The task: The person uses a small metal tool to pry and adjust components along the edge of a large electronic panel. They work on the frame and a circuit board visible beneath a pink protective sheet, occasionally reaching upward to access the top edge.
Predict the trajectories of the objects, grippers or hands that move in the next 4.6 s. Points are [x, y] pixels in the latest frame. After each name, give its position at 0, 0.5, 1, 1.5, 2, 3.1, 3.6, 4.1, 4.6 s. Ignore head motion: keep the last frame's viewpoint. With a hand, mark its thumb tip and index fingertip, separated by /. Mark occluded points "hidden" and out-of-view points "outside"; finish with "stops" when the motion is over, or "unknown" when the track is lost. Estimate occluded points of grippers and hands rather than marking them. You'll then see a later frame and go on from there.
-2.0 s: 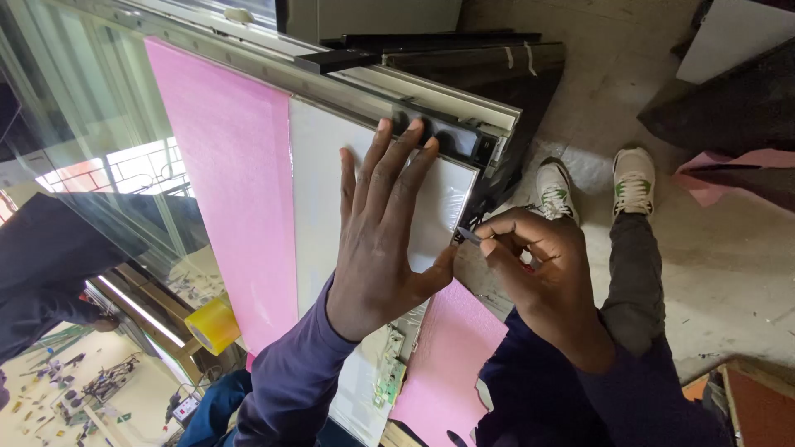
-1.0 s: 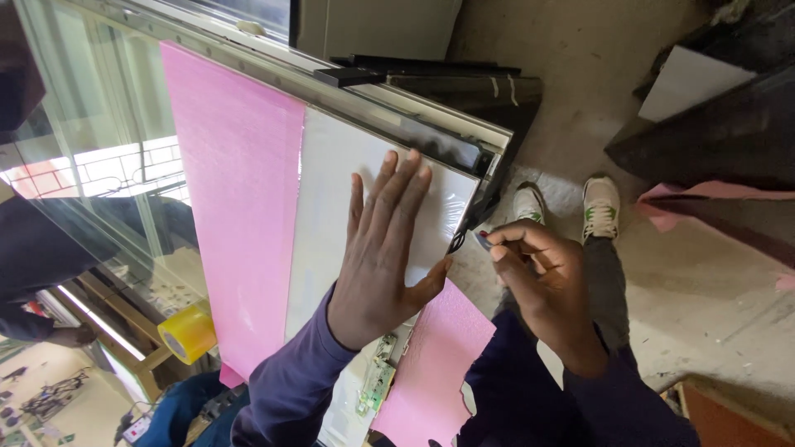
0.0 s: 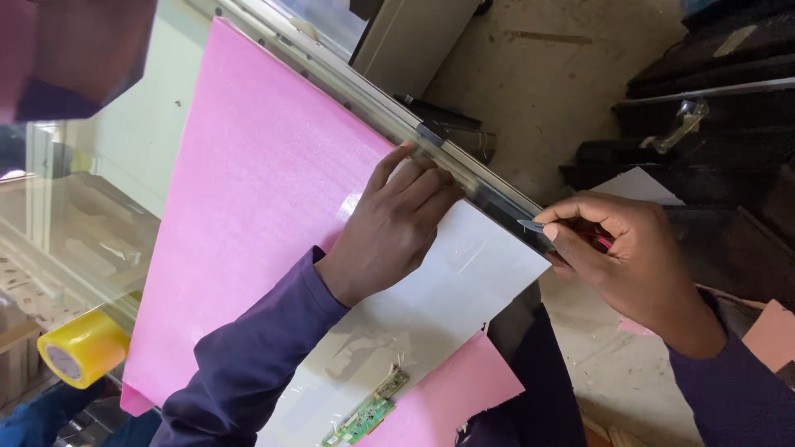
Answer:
small metal blade tool with red twisted wire: [535, 226] [504, 203] [498, 198] [561, 231] [573, 257] [586, 256] [578, 245] [580, 247] [580, 253]
left hand: [440, 198]/[463, 190] [447, 180]/[461, 186] [456, 175]/[460, 184] [517, 227]/[516, 230] [536, 262]/[509, 283] [554, 251]/[557, 257] [557, 254]/[553, 254] [560, 255]/[558, 254] [549, 259]/[545, 266]
right hand: [546, 229]/[536, 230] [521, 197]/[508, 204] [514, 191]/[503, 198] [575, 231]/[566, 237] [583, 255]/[576, 263] [597, 251]/[594, 267] [594, 244]/[584, 246] [594, 251]/[580, 250] [588, 258]/[578, 251]

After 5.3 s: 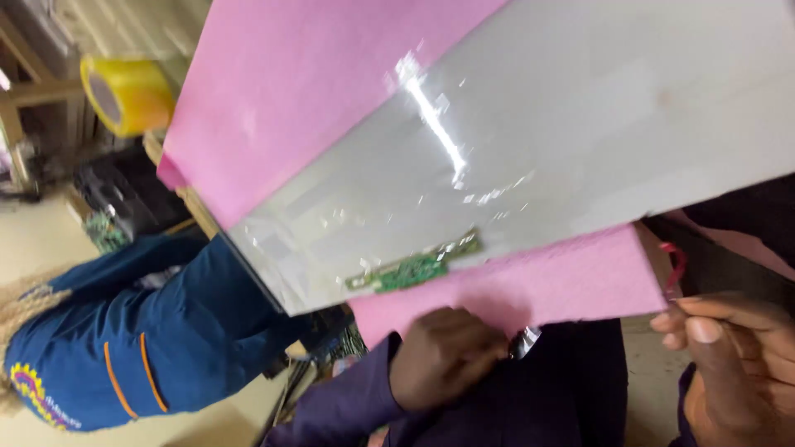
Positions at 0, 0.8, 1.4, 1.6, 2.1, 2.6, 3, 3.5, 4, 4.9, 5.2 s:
small metal blade tool with red twisted wire: [674, 302] [277, 210] [278, 150] [283, 134] [290, 125] [285, 130] [286, 149] [383, 189] [513, 228] [562, 198] [562, 190]
left hand: [502, 352]/[503, 350] [228, 231]/[214, 211] [212, 170]/[204, 162] [213, 158]/[206, 151] [227, 147]/[217, 139] [209, 153]/[207, 139] [249, 142]/[234, 99] [345, 185]/[340, 126] [425, 211]/[447, 153] [550, 187]/[616, 112] [555, 189]/[620, 112]
right hand: [705, 316]/[690, 306] [277, 216]/[276, 204] [277, 156]/[279, 145] [282, 139]/[285, 128] [287, 130]/[292, 118] [280, 138]/[291, 126] [288, 156]/[287, 149] [392, 194]/[390, 187] [522, 239]/[515, 224] [568, 205]/[554, 200] [568, 200]/[553, 192]

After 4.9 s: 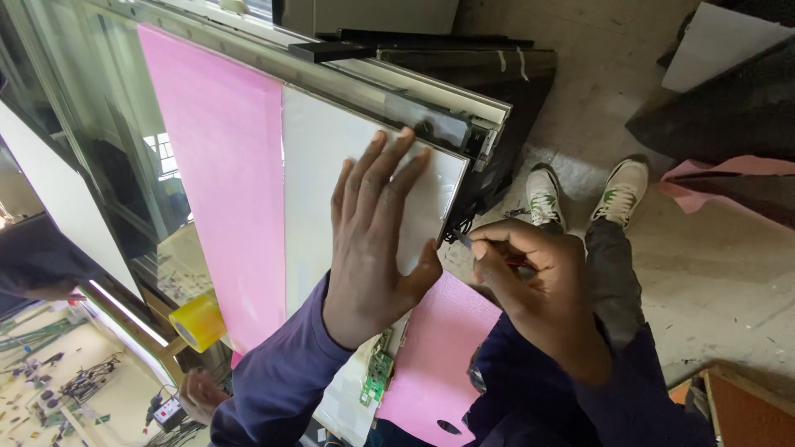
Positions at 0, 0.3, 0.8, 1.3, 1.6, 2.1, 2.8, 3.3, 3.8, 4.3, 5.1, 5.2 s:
small metal blade tool with red twisted wire: [468, 242] [461, 236] [479, 202] [487, 203] [485, 204] [475, 192] [470, 185] [470, 184] [468, 186] [465, 193] [460, 188] [460, 189]
left hand: [434, 244]/[426, 153] [443, 242]/[431, 150] [415, 205]/[449, 164] [405, 187]/[457, 162] [419, 171]/[457, 160] [409, 182]/[455, 152] [396, 187]/[433, 167] [416, 176]/[451, 155] [459, 141]/[454, 152] [470, 134]/[453, 151] [446, 155]/[449, 156] [441, 149]/[446, 155]
right hand: [477, 246]/[464, 249] [472, 242]/[458, 242] [490, 205]/[476, 206] [500, 206]/[485, 210] [497, 210]/[482, 212] [483, 200]/[470, 197] [475, 191]/[468, 177] [482, 189]/[471, 177] [480, 190]/[471, 179] [477, 194]/[467, 190] [467, 188]/[475, 210] [468, 188]/[475, 211]

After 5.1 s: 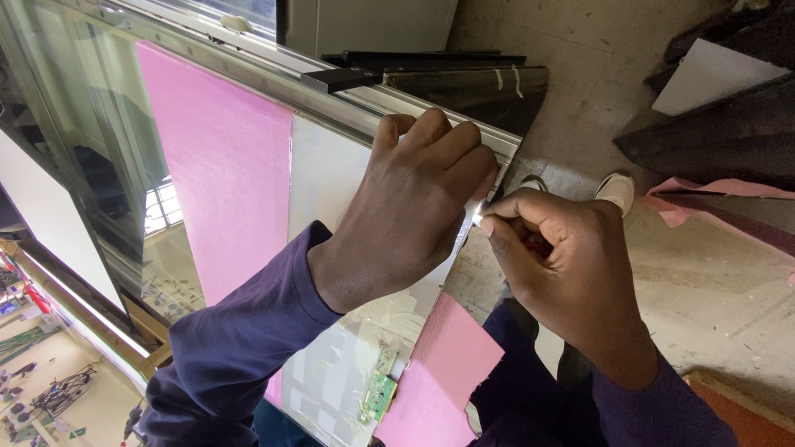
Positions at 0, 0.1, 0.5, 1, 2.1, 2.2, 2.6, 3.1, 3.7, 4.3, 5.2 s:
small metal blade tool with red twisted wire: [478, 219] [478, 220] [479, 221] [478, 214] [467, 245] [466, 246] [463, 255] [473, 246] [537, 220] [527, 159] [502, 144]
left hand: [466, 187]/[470, 189] [462, 182]/[467, 189] [460, 184]/[466, 191] [467, 188]/[465, 193] [473, 179]/[464, 193] [467, 181]/[464, 194] [473, 174]/[463, 194] [463, 180]/[463, 194] [455, 225]/[461, 190] [452, 209]/[440, 189] [444, 158]/[431, 210]
right hand: [486, 219]/[493, 240] [487, 220]/[493, 242] [490, 221]/[500, 253] [482, 218]/[487, 227] [467, 252]/[470, 262] [467, 254]/[472, 263] [468, 262]/[468, 272] [470, 259]/[474, 260] [549, 226]/[554, 226] [543, 168]/[537, 155] [515, 147]/[510, 149]

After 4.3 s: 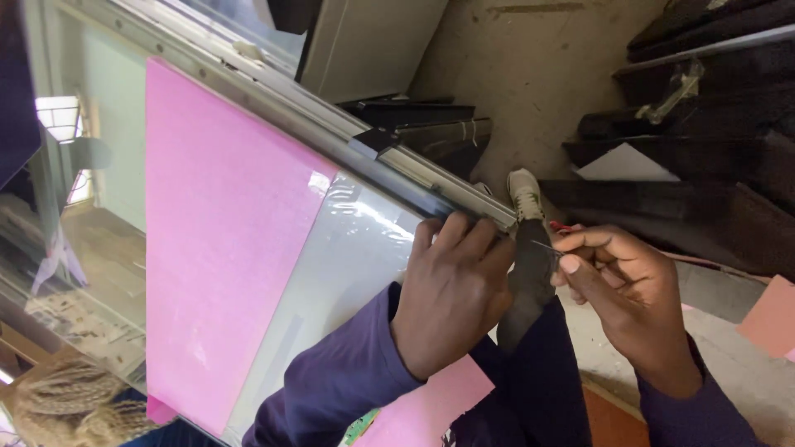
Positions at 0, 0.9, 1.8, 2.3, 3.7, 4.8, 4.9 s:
small metal blade tool with red twisted wire: [549, 248] [534, 236] [496, 236] [488, 236] [461, 216] [450, 212] [447, 212]
left hand: [496, 281]/[495, 269] [505, 249]/[492, 287] [495, 250]/[480, 305] [492, 251]/[486, 302] [488, 247]/[481, 303] stops
right hand: [564, 260]/[555, 246] [547, 243]/[538, 240] [514, 237]/[505, 231] [509, 234]/[493, 234] [471, 213]/[467, 216] [457, 209]/[457, 211] [454, 211]/[453, 212]

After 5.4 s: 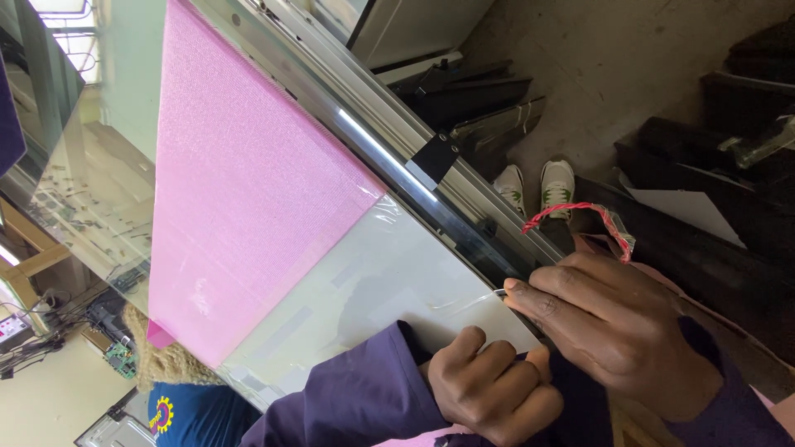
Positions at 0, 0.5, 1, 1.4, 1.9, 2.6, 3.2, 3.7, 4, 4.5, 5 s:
small metal blade tool with red twisted wire: [502, 292] [478, 270] [451, 249] [447, 246] [429, 233] [395, 210] [391, 209] [391, 206] [389, 208] [385, 208] [377, 199]
left hand: [539, 336]/[520, 399] [536, 337]/[519, 399] [540, 344]/[522, 395] [537, 338]/[520, 397] [537, 342]/[522, 398] [528, 349]/[522, 391] [532, 367]/[521, 394] [538, 372]/[522, 393] [535, 375]/[519, 392] stops
right hand: [515, 288]/[511, 287] [487, 266]/[483, 267] [458, 238]/[458, 249] [456, 235]/[455, 240] [439, 224]/[436, 235] [405, 197]/[401, 207] [400, 198]/[396, 203] [402, 191]/[396, 200] [400, 197]/[391, 203] [393, 194]/[391, 203] [382, 184]/[386, 197]

